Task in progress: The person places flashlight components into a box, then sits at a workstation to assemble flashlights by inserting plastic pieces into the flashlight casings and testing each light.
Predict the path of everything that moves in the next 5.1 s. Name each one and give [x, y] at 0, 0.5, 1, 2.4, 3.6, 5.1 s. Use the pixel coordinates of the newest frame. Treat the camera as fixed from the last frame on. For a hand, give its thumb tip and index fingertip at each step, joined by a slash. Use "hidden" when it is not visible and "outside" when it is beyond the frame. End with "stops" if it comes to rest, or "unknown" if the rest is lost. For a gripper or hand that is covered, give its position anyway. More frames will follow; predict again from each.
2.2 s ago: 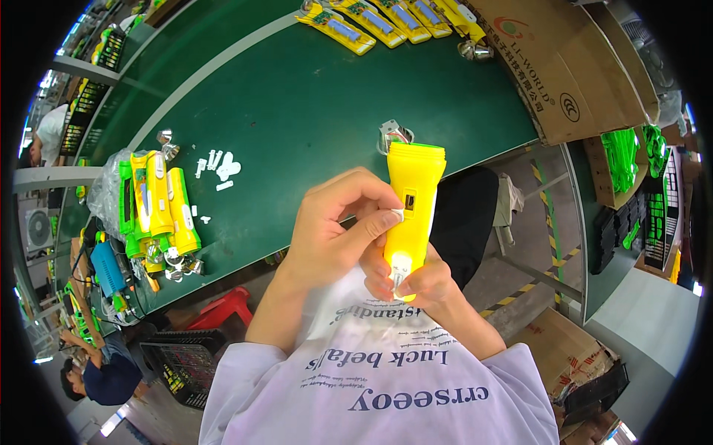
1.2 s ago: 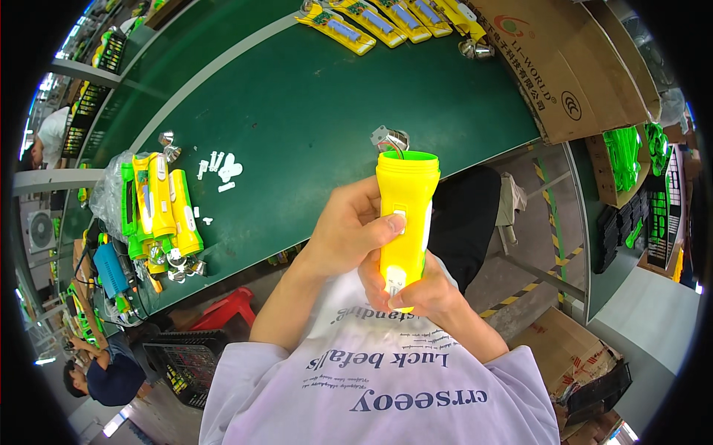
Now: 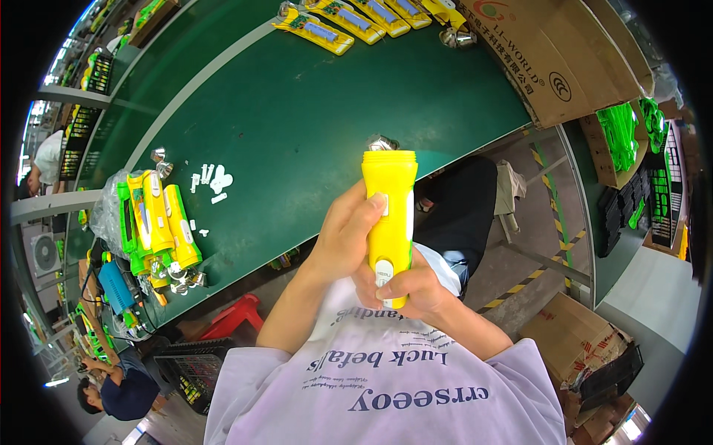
yellow and green flashlight: [390, 225] [386, 226] [384, 229] [372, 226] [370, 230] [371, 223]
small white switch cap: [382, 205] [377, 212] hidden [357, 213] hidden [356, 211]
left hand: [381, 202]/[398, 189] [376, 211]/[396, 185] [375, 212]/[398, 197] [359, 212]/[391, 181] [350, 206]/[395, 193] [339, 202]/[389, 177]
right hand: [387, 297]/[373, 272] [381, 296]/[367, 268] [378, 300]/[363, 264] [378, 299]/[356, 258] [374, 297]/[357, 259] [377, 291]/[350, 246]

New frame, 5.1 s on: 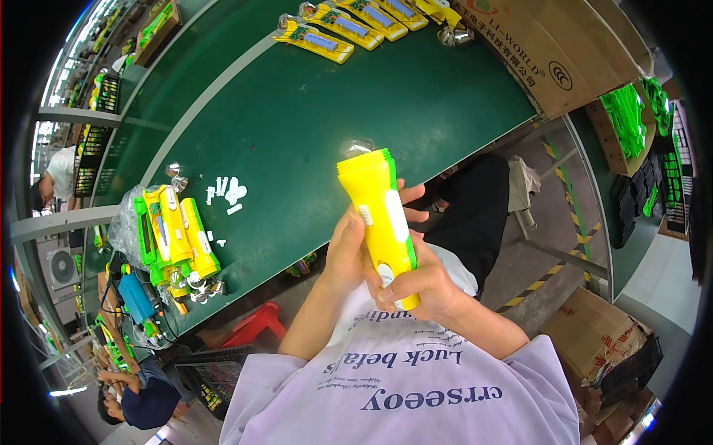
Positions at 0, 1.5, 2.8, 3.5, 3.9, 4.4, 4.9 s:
yellow and green flashlight: [381, 226] [380, 253] [386, 242] [436, 258] [411, 228] [401, 207] [351, 138]
left hand: [348, 207]/[397, 179] [352, 276]/[343, 231] [344, 264]/[357, 246] [407, 285]/[395, 261] [365, 240]/[397, 248] [378, 240]/[386, 227] [332, 161]/[353, 161]
right hand: [389, 292]/[362, 249] [436, 253]/[428, 223] [415, 243]/[433, 183] [523, 191]/[469, 213] [479, 173]/[437, 156] [418, 168]/[419, 144] [414, 111]/[422, 85]

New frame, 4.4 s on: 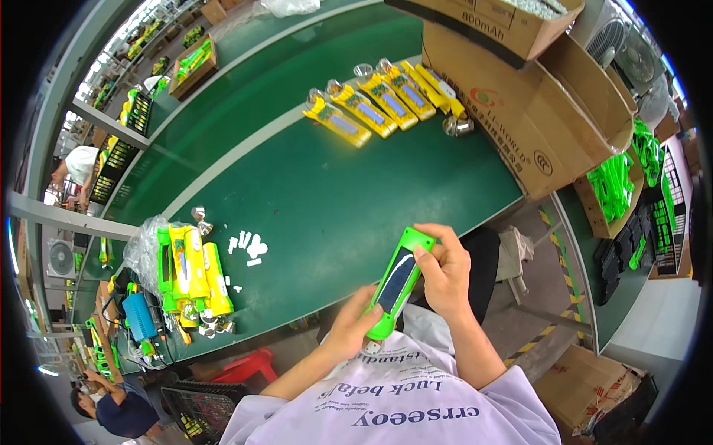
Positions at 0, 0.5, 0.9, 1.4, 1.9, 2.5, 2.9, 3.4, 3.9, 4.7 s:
yellow and green flashlight: [399, 280] [364, 222] [217, 123] [202, 125] [182, 135] stops
left hand: [378, 305]/[385, 295] [348, 239]/[364, 240] [218, 118]/[228, 123] [199, 127]/[202, 133] [244, 49]/[235, 50] [400, 253]/[397, 242] [368, 288]/[363, 277] [386, 244]/[377, 234] [338, 241]/[331, 229] [359, 247]/[354, 231]
right hand: [415, 251]/[418, 231] [417, 204]/[425, 180] [450, 216]/[450, 215] [466, 235]/[461, 232] [459, 227]/[453, 225] [449, 216]/[445, 212] [471, 263]/[476, 256] [491, 268]/[498, 268] [491, 251]/[503, 246] [441, 229]/[442, 220]

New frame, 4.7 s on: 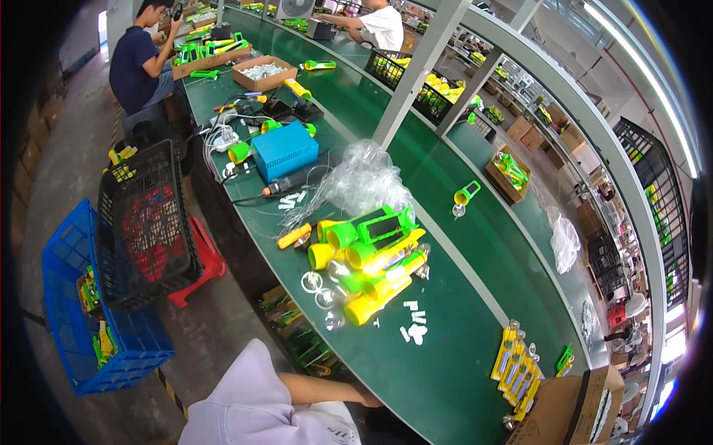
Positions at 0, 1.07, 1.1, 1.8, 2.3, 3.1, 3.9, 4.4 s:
left hand: [395, 379]/[405, 370] outside outside outside outside outside [554, 371]/[555, 363] [566, 379]/[569, 370]
right hand: [437, 435]/[440, 431] [476, 435]/outside [474, 435]/outside [400, 361]/[401, 369] [397, 357]/[401, 368] [392, 352]/[391, 358] [497, 303]/[493, 306] [482, 311]/[476, 314]

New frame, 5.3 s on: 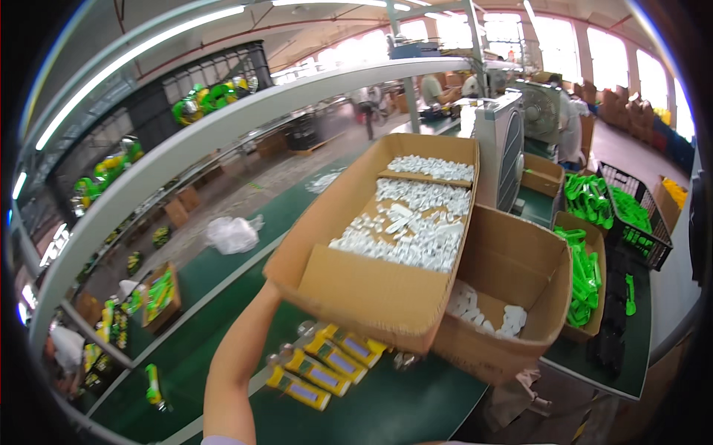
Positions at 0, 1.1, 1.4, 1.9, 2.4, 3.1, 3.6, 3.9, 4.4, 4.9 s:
left hand: [300, 263]/[288, 249] outside outside outside outside outside outside outside outside outside

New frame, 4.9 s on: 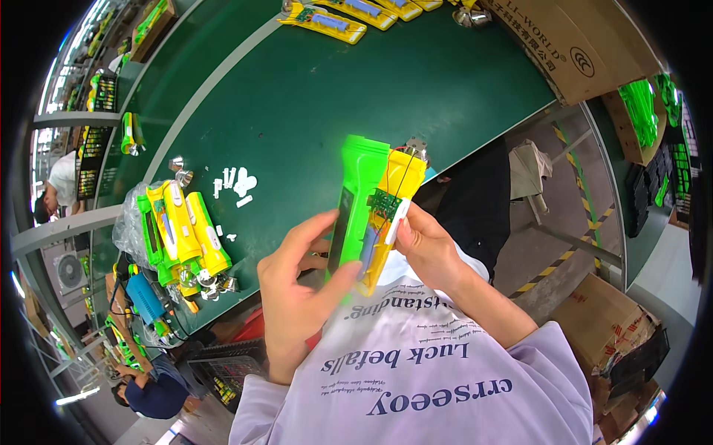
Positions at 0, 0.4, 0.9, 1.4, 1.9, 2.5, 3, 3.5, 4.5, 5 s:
green casing half with solar panel: [355, 206] [370, 218] [376, 216] [374, 217] [370, 212] [374, 212] [443, 204] [462, 203] [447, 212] [450, 213]
yellow casing half with battery and reflector: [389, 219] [400, 212] [401, 215] [397, 217] [394, 210] [396, 210] [423, 200] [439, 201] [427, 212] [430, 212]
left hand: [358, 267]/[336, 216] [371, 270]/[350, 226] [376, 266]/[361, 223] [377, 264]/[357, 225] [376, 258]/[357, 217] [380, 261]/[364, 219] [418, 267]/[390, 213] [249, 188]/[250, 180] [328, 200]/[312, 187] [227, 189]/[214, 182]
right hand: [399, 217]/[368, 197] [397, 222]/[368, 198] [397, 225]/[368, 209] [393, 228]/[368, 210] [385, 227]/[366, 213] [383, 233]/[369, 217] [409, 235]/[416, 192] [439, 241]/[432, 184] [426, 246]/[423, 198] [427, 247]/[425, 199]

